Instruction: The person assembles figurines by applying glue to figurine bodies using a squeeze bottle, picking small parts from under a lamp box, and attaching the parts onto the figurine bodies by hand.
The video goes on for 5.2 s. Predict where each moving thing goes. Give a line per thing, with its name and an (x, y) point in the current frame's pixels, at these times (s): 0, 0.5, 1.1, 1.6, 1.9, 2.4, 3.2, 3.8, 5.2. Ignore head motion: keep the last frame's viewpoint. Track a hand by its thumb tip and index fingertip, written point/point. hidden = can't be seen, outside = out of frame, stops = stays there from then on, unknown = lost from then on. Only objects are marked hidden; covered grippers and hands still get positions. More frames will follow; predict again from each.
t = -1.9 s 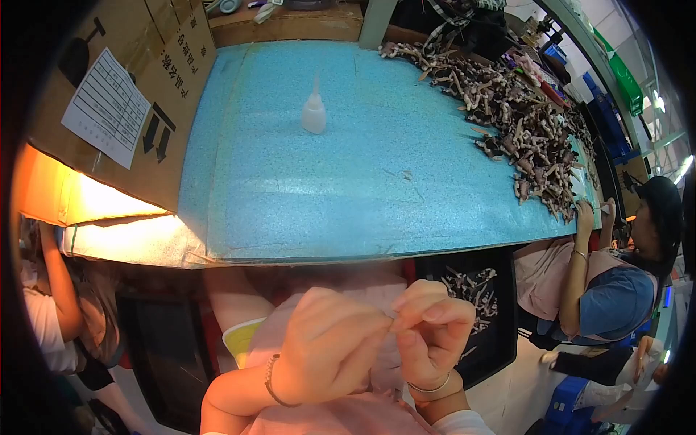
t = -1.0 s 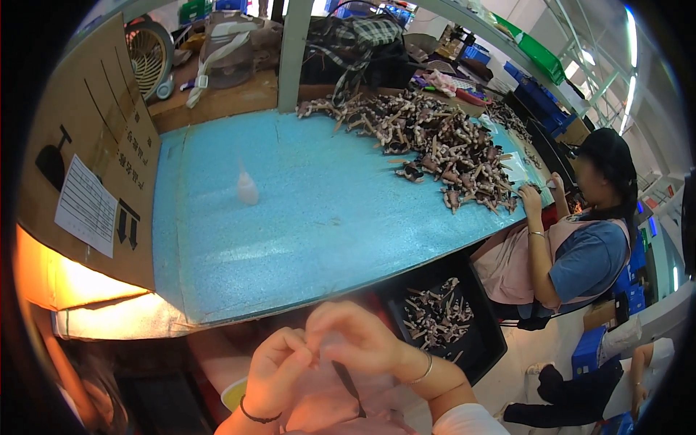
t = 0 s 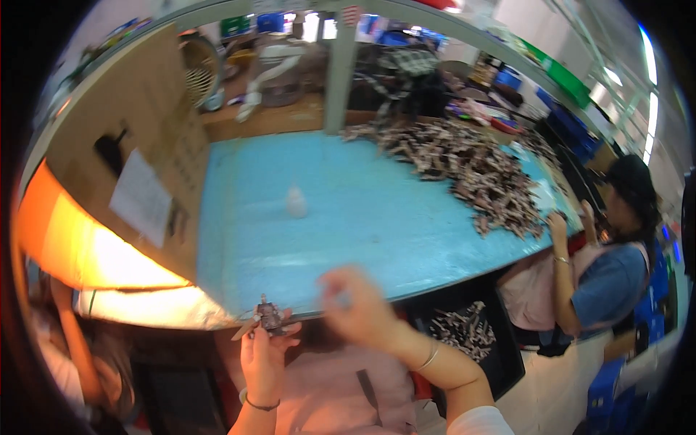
translucent glue squeeze bottle: (296, 201) (297, 203) (349, 342) (326, 362) (325, 364) (327, 371) (333, 376) (339, 366) hidden
brown and cream figurine body with sword: (268, 316) (261, 330) (282, 336) (285, 341) (283, 340) (280, 342) (276, 345) (278, 347) (184, 356)
left hand: (261, 330)/(265, 312) (257, 342)/(237, 315) (261, 338)/(239, 351) (263, 339)/(241, 355) (262, 340)/(241, 354) (257, 341)/(234, 355) (269, 353)/(228, 348) (268, 356)/(226, 352) (160, 370)/(144, 361)
right hand: (326, 298)/(324, 280) (291, 219)/(299, 198) (384, 375)/(396, 319) (337, 410)/(359, 345) (336, 409)/(357, 350) (325, 399)/(362, 354) (347, 423)/(363, 361) (352, 411)/(372, 345) (173, 337)/(165, 322)

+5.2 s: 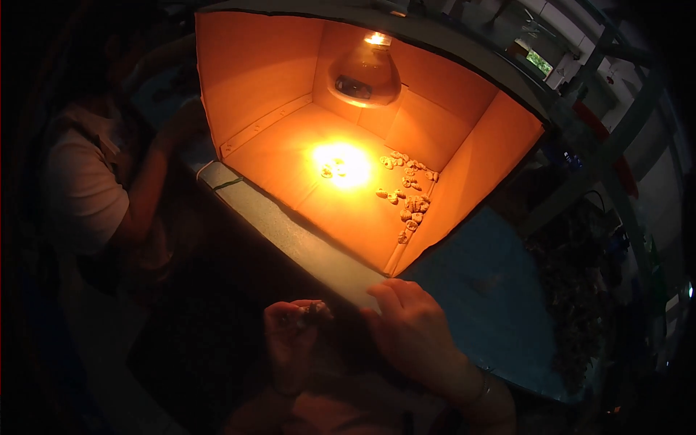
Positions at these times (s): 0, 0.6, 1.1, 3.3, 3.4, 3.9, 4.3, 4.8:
brown and cream figurine body with sword: (309, 314) (289, 324) (410, 356) (457, 368) (470, 370) (488, 387) (489, 383) (488, 378)
small cream figurine part: hidden hidden (447, 328) (475, 356) (478, 354) (492, 370) (492, 367) (491, 363)
left hand: (315, 327)/(295, 304) (288, 333)/(275, 311) (399, 368)/(401, 338) (458, 376)/(452, 352) (467, 388)/(467, 359) (483, 374)/(494, 362) (484, 381)/(488, 359) (479, 404)/(499, 357)
right hand: (368, 313)/(377, 297) (356, 219)/(353, 215) (448, 334)/(445, 322) (448, 378)/(486, 360) (452, 379)/(492, 359) (473, 410)/(495, 363) (476, 408)/(492, 360) (464, 398)/(486, 355)

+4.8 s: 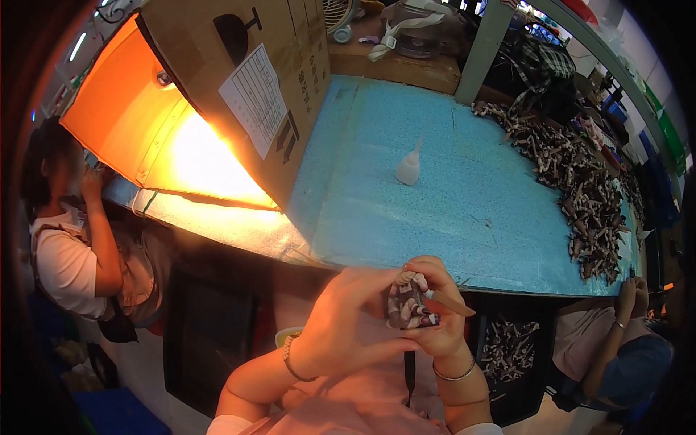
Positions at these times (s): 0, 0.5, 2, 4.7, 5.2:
brown and cream figurine body with sword: (410, 304) (413, 311) (379, 343) hidden hidden
small cream figurine part: (409, 282) (410, 289) (381, 323) hidden hidden
left hand: (410, 345)/(400, 273) (402, 348)/(392, 283) (370, 363)/(374, 310) (387, 326)/(391, 305) (381, 299)/(382, 264)
right hand: (389, 336)/(404, 270) (415, 346)/(407, 276) (384, 367)/(385, 310) (535, 231)/(547, 226) (425, 239)/(401, 248)

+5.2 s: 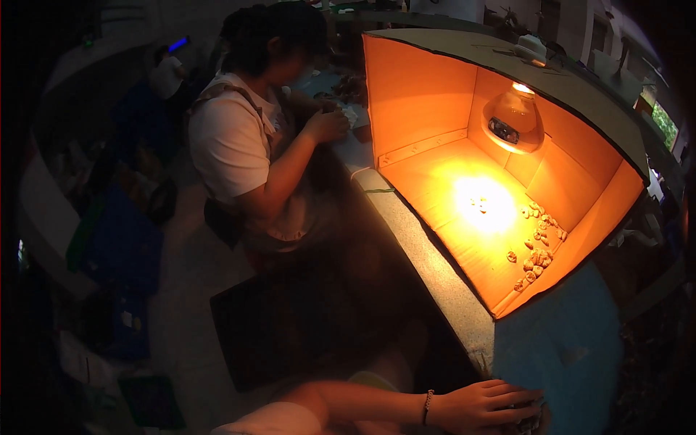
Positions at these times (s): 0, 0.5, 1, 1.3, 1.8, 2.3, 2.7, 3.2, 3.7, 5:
translucent glue squeeze bottle: (573, 355) (573, 355) (573, 355) (573, 355) (576, 353) (583, 428) outside outside outside outside
brown and cream figurine body with sword: (529, 417) (501, 389) (486, 391) (472, 386) (489, 407) (497, 390) (503, 398) (500, 400) (498, 399) (493, 401)
left hand: (510, 428)/(537, 410) (498, 398)/(517, 373) (474, 385)/(495, 382) (464, 392)/(479, 378) (479, 410)/(487, 392) (484, 394)/(492, 389) (491, 396)/(501, 397) (484, 396)/(496, 399) (484, 397)/(494, 398) (484, 409)/(494, 392)
right hand: (543, 403)/(525, 399) (568, 402)/(570, 395) (580, 380)/(596, 366) (577, 368)/(584, 358) (560, 357)/(578, 343) outside/(579, 423) outside outside outside outside

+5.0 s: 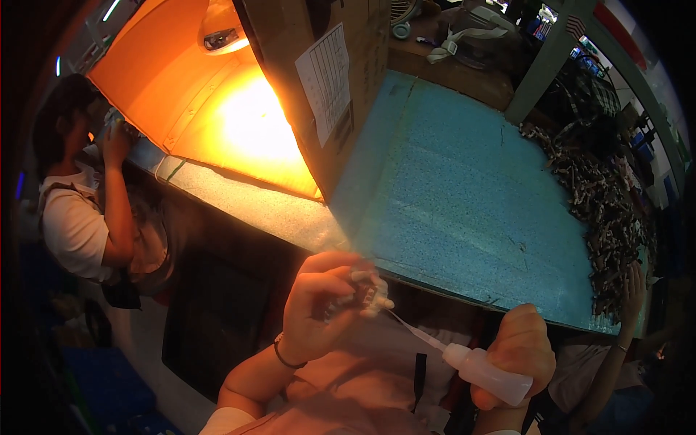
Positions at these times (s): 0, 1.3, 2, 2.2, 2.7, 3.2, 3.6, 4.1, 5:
translucent glue squeeze bottle: (488, 373) (493, 368) (495, 214) (478, 172) (493, 179) (482, 174) stops
brown and cream figurine body with sword: (361, 295) (363, 302) (342, 287) (322, 287) (267, 275) (216, 297) (239, 296) (364, 304) (378, 297)
small cream figurine part: hidden hidden hidden hidden hidden hidden hidden (380, 282) (394, 285)
left hand: (365, 307)/(346, 286) (369, 317)/(348, 296) (350, 301)/(332, 279) (329, 307)/(312, 277) (275, 290)/(257, 265) (212, 311)/(213, 287) (231, 308)/(236, 280) (345, 320)/(353, 284) (380, 311)/(368, 281)
right hand: (454, 408)/(485, 365) (466, 413)/(504, 354) (492, 217)/(497, 212) (473, 177)/(478, 170) (486, 191)/(499, 190) (302, 139)/(309, 133) (275, 187)/(276, 184) (391, 286)/(389, 270) (412, 311)/(415, 298)

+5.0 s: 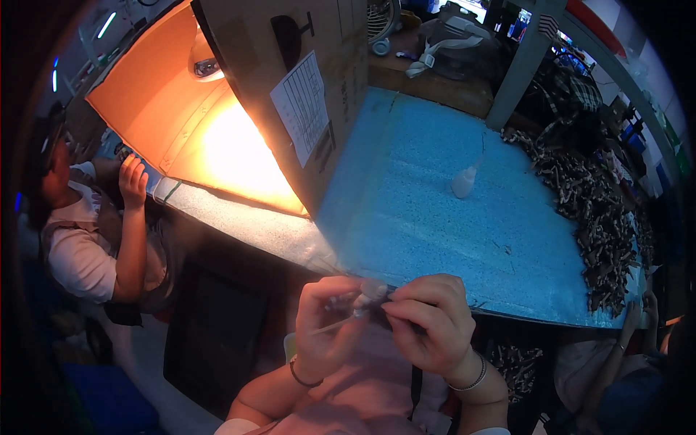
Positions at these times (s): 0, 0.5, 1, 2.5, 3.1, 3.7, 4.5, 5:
brown and cream figurine body with sword: (360, 301) (362, 301) (397, 310) (419, 319) (414, 320) (427, 315) hidden hidden
small cream figurine part: (374, 289) (379, 287) (403, 282) (420, 300) (412, 304) (427, 299) hidden hidden
left hand: (365, 315)/(351, 287) (370, 313)/(352, 290) (403, 337)/(377, 286) (415, 343)/(405, 293) (401, 347)/(386, 293) (411, 341)/(408, 294) (419, 275)/(426, 256) (420, 275)/(428, 262)
right hand: (393, 314)/(393, 301) (394, 309)/(396, 296) (383, 327)/(411, 283) (416, 350)/(419, 287) (411, 351)/(412, 289) (432, 343)/(431, 289) (559, 311)/(583, 297) (572, 217)/(582, 201)

